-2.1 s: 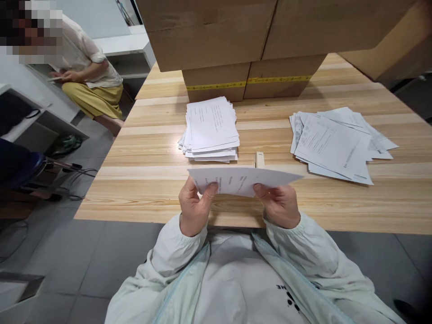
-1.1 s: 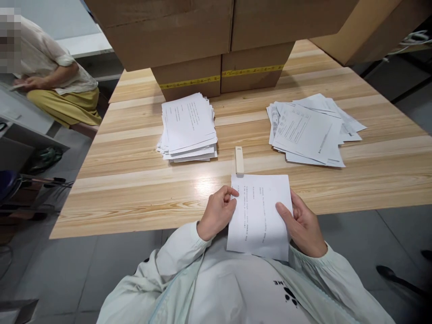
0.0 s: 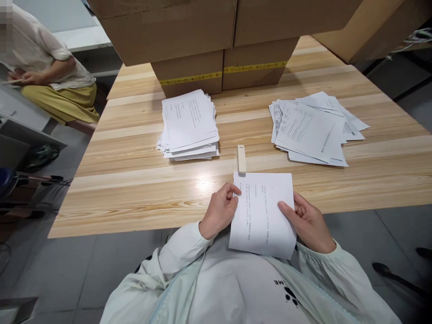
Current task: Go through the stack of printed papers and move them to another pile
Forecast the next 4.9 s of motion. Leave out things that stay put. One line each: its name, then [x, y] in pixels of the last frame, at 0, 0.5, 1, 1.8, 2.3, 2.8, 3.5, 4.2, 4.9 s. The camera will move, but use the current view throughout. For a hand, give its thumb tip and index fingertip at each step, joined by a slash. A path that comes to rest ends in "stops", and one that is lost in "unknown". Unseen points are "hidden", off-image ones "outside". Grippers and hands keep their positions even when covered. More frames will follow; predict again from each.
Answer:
stapled set of printed sheets: [263, 212] [267, 213] [262, 210] [237, 213] [292, 147] [299, 122] stops
left hand: [235, 200]/[239, 196] [237, 198]/[239, 192] [236, 198]/[238, 193] [207, 210]/[212, 214] [211, 170]/[212, 160] [201, 139]/[199, 130] [200, 137]/[195, 128] [197, 133]/[196, 133] [187, 132]/[196, 128]
right hand: [278, 202]/[274, 190] [253, 138]/[248, 140] [221, 144]/[223, 151] [266, 152]/[260, 142] [304, 145]/[303, 141] [345, 119]/[354, 107] [214, 133]/[217, 129] [208, 125]/[206, 125] [215, 138]/[207, 125]

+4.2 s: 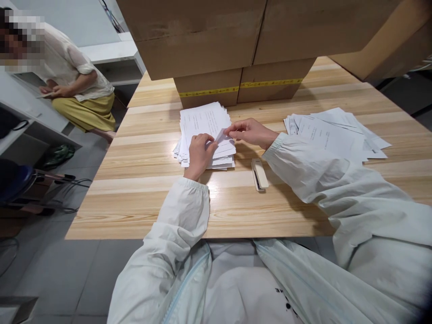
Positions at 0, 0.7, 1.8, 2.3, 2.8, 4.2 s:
stapled set of printed sheets: [206, 125] [204, 125] [205, 125] [205, 125] [220, 128] [235, 198]
left hand: [214, 144]/[213, 144] [205, 142]/[214, 139] [215, 144]/[215, 139] [215, 144]/[216, 144] [225, 150]/[228, 152] [214, 187]/[203, 175]
right hand: [226, 137]/[225, 136] [232, 150]/[224, 137] [226, 146]/[226, 136] [224, 134]/[226, 134] [241, 104]/[229, 132] [267, 205]/[247, 188]

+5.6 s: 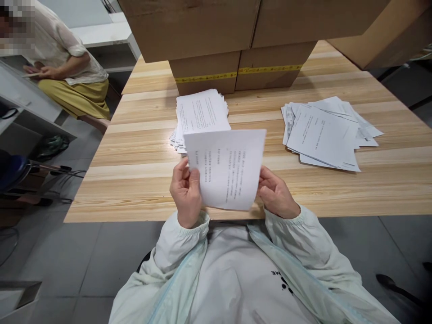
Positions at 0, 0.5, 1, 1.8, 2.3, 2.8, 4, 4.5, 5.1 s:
stapled set of printed sheets: [225, 169] [240, 183] [240, 184] [245, 180] [242, 179] [247, 178] [296, 223] [292, 216] [283, 209]
cream stapler: [254, 153] [254, 153] [254, 153] [254, 153] [254, 153] [254, 153] [254, 153] [254, 153] [265, 160]
left hand: [199, 168]/[191, 158] [217, 173]/[208, 151] [218, 173]/[207, 150] [217, 189]/[210, 175] [215, 182]/[212, 171] [216, 183]/[216, 175] [257, 214]/[265, 210] [253, 205]/[261, 200] [250, 200]/[257, 197]
right hand: [252, 189]/[242, 170] [248, 181]/[240, 178] [247, 182]/[240, 179] [253, 188]/[249, 185] [247, 180]/[240, 177] [256, 184]/[246, 180] [300, 209]/[293, 218] [296, 203]/[295, 217] [256, 136]/[253, 145]

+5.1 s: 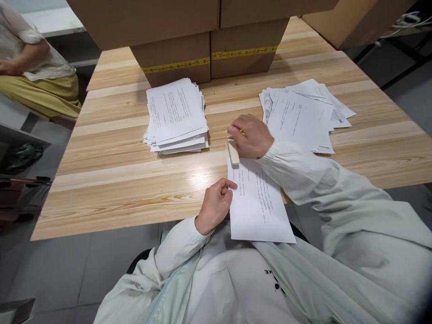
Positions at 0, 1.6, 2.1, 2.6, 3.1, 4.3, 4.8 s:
stapled set of printed sheets: [258, 200] [221, 203] [321, 121] [281, 111] stops
cream stapler: [233, 152] [223, 150] stops
left hand: [230, 194]/[236, 190] [202, 221]/[216, 229] [205, 203]/[226, 198] [187, 129]/[188, 126] [191, 133]/[184, 114] [178, 121]/[181, 127] [183, 118]/[191, 128]
right hand: [230, 127]/[230, 136] [269, 204]/[257, 185] [307, 155]/[307, 160] [325, 123]/[328, 116] [203, 125]/[206, 117] [195, 110]/[199, 112] [186, 110]/[194, 115]

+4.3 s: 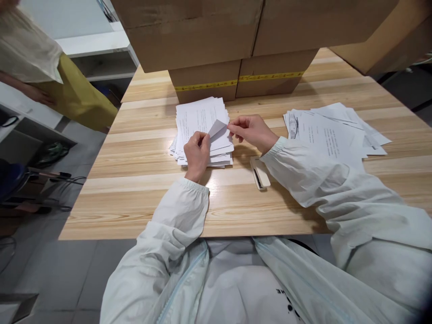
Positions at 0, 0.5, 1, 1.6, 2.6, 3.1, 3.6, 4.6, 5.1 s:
set of densely printed sheets: [202, 121] [201, 120] [198, 119] [199, 120] [225, 135] [227, 192] [232, 195] [229, 203] [231, 189]
left hand: [207, 137]/[209, 143] [213, 135]/[217, 144] [219, 130]/[213, 146] [212, 137]/[216, 145] [179, 132]/[183, 135] unknown
right hand: [225, 128]/[228, 130] [216, 128]/[223, 133] [212, 130]/[221, 135] [213, 135]/[220, 136] [248, 122]/[250, 126] [251, 186]/[244, 179] [250, 180]/[240, 168] [230, 196]/[226, 168] [241, 191]/[246, 170]

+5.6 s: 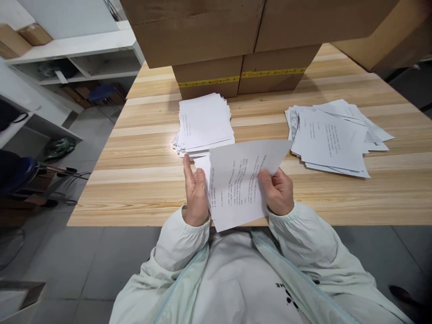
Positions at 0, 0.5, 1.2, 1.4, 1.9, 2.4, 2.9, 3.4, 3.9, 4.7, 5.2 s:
set of densely printed sheets: [239, 183] [226, 187] [242, 183] [238, 180] [239, 173] [238, 172] [238, 172] [282, 229] [294, 221] [295, 217] [297, 225]
cream stapler: [255, 157] [255, 157] [255, 157] [255, 157] [255, 157] [255, 157] [255, 157] [255, 157] [255, 157] [255, 157] [264, 166]
left hand: [202, 168]/[186, 152] [208, 167]/[198, 154] [210, 167]/[211, 171] [195, 170]/[209, 170] [213, 170]/[211, 167] [214, 164]/[211, 157] [200, 157]/[209, 157] [260, 218]/[247, 202] [268, 219]/[270, 209] [267, 216]/[272, 207] [267, 215]/[272, 206]

